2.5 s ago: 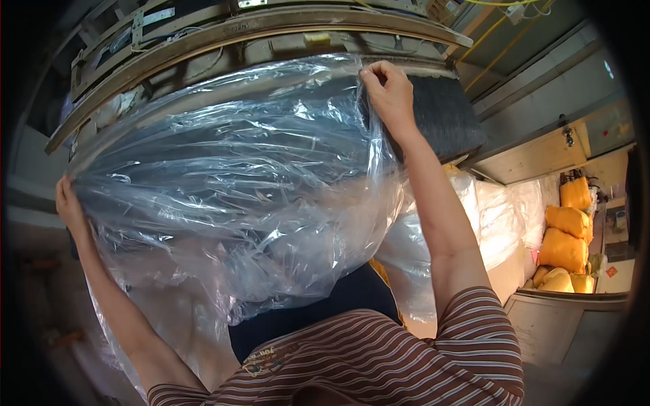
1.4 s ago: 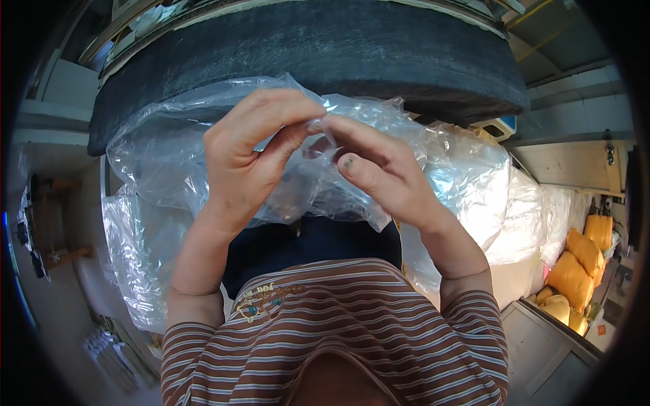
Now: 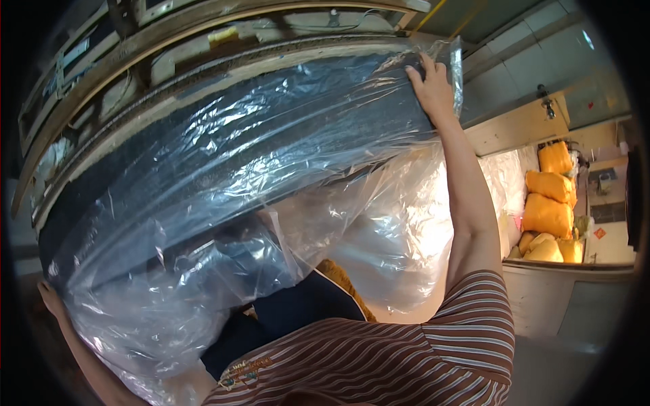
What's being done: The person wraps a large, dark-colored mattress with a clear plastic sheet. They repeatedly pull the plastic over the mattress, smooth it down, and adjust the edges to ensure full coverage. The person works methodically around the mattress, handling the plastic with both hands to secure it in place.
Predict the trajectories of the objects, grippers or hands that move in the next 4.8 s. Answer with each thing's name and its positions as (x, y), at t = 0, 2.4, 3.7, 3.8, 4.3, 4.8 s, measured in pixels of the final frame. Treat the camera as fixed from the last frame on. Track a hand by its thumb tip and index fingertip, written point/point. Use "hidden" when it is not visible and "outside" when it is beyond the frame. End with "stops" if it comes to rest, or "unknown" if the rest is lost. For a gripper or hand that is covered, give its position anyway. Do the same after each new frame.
clear plastic sheet: (244, 183) (230, 283) (230, 221) (228, 223) (229, 238) (172, 245)
left hand: (44, 278)/(39, 278) (42, 225)/(42, 223) unknown
right hand: (414, 68)/(424, 59) (495, 285)/(500, 281) (347, 129)/(342, 101) (343, 135)/(339, 104) (321, 88)/(323, 73) (405, 28)/(408, 25)

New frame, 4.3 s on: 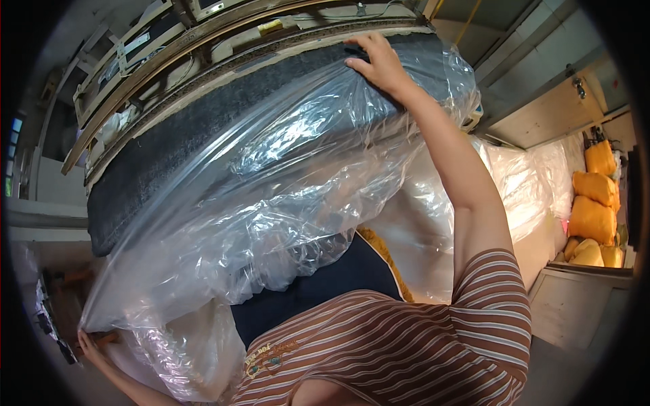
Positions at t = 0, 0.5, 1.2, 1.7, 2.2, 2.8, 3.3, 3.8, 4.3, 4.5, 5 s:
clear plastic sheet: (274, 193) (220, 191) (229, 168) (232, 169) (275, 165) (303, 156) (263, 195) (248, 187) (238, 171) stops
left hand: (80, 330)/(80, 326) (73, 223)/(74, 220) (93, 168)/(95, 175) (97, 166)/(98, 175) (76, 212)/(68, 207) (167, 169)/(165, 175) (117, 301)/(115, 302) (102, 266)/(101, 256) (103, 156)/(108, 158) (106, 147)/(110, 152) (100, 161)/(102, 167)
right hand: (350, 62)/(351, 50) (418, 9)/(422, 7) (426, 18)/(436, 22) (432, 17)/(435, 19) (373, 91)/(383, 66) (414, 56)/(422, 43) (363, 79)/(366, 65) (365, 12)/(365, 15) (360, 18)/(365, 20) (357, 21)/(366, 20) (380, 10)/(388, 19)

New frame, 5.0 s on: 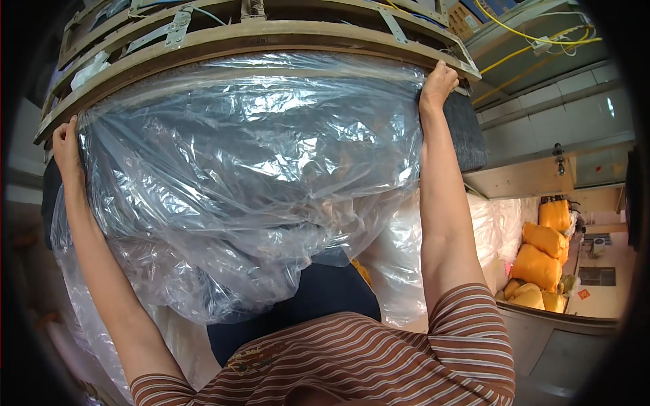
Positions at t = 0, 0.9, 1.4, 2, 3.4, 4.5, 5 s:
clear plastic sheet: (249, 178) (220, 245) (211, 247) (135, 260) hidden hidden hidden
left hand: (72, 117)/(72, 125) (169, 250)/(178, 246) (186, 246)/(196, 242) (183, 283)/(197, 276) (124, 270)/(124, 266) (139, 324)/(137, 324) (92, 282)/(87, 282)
right hand: (440, 60)/(439, 69) (360, 237)/(361, 195) (274, 237)/(250, 197) (189, 274)/(153, 258) (349, 131)/(336, 114) stops

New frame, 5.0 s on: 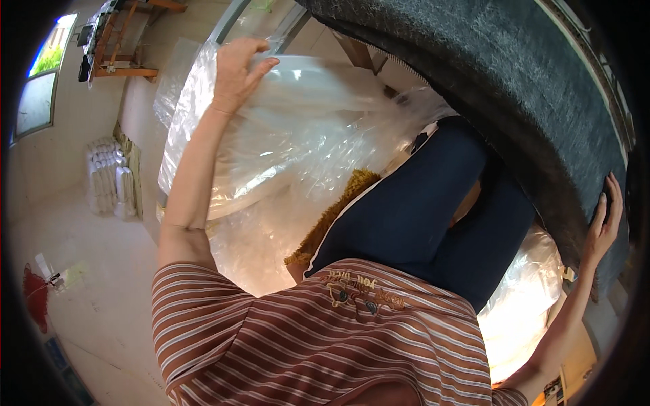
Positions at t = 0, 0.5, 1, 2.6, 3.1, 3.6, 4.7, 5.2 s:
clear plastic sheet: hidden hidden (534, 317) (522, 307) (531, 322) (516, 205) (486, 132) (479, 121)
clear plastic sheet: (254, 127) (261, 113) stops
left hand: (270, 50)/(261, 47) (281, 70)/(253, 45) (284, 37)/(258, 17) (562, 252)/(573, 243) (557, 251)/(572, 217) outside outside outside/(250, 3)
right hand: (607, 196)/(609, 178) (606, 200)/(608, 183) (530, 269)/(539, 264) (538, 312)/(534, 308) unknown

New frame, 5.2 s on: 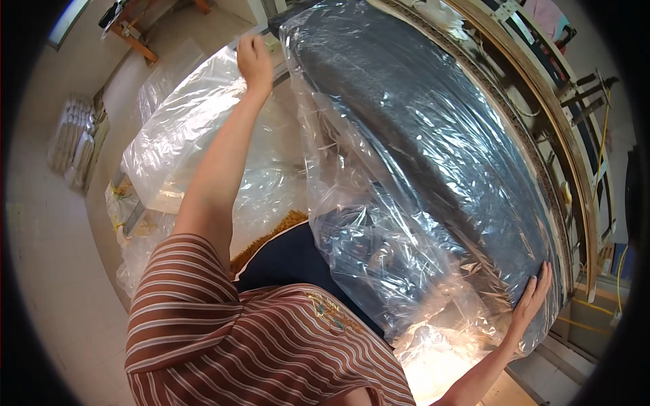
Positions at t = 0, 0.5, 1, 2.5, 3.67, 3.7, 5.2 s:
clear plastic sheet: (416, 193) (438, 185) (434, 161) (434, 161) (434, 161) (434, 161) (412, 194)
clear plastic sheet: (208, 137) (196, 138) (171, 142) (450, 352) (408, 223) (407, 213) (409, 194)
left hand: (268, 38)/(263, 39) (227, 103)/(228, 105) (263, 162)/(268, 161) (481, 285)/(482, 280) (304, 28)/(303, 27) (306, 38)/(304, 36) (349, 14)/(343, 15)
right hand: (538, 277)/(546, 262) (549, 264)/(558, 252) (406, 142)/(403, 122) outside (538, 311)/(532, 323) (537, 312)/(531, 325) (519, 348)/(522, 343)

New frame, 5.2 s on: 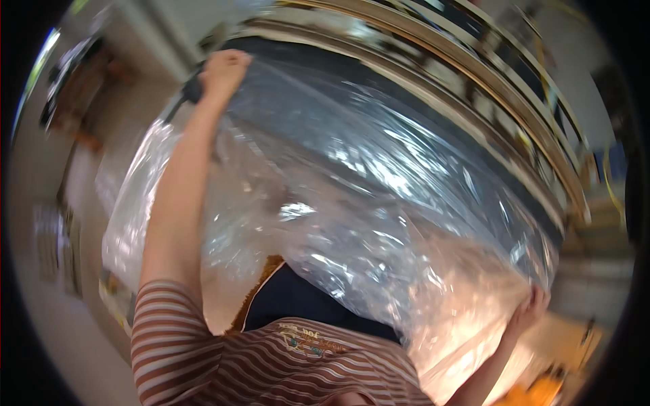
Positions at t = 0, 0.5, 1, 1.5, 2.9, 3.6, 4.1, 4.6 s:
clear plastic sheet: (371, 198) (397, 236) (395, 237) (402, 194) (406, 205) (426, 250) (403, 270) (376, 288)
clear plastic sheet: (355, 213) (430, 255) (427, 260) (441, 214) (439, 208) (484, 287) (457, 313) (412, 318)
left hand: (245, 59)/(240, 61) (195, 57)/(190, 56) (165, 64)/(164, 64) (174, 48)/(177, 47) (220, 29)/(221, 31) (510, 193)/(527, 160) (218, 132)/(223, 113) (135, 60)/(136, 56)
right hand: (532, 291)/(534, 285) (564, 279)/(562, 274) (540, 254)/(540, 255) (585, 225)/(584, 223) (571, 209)/(563, 212) (552, 277)/(547, 283) (518, 279)/(519, 276) (439, 367)/(444, 365)

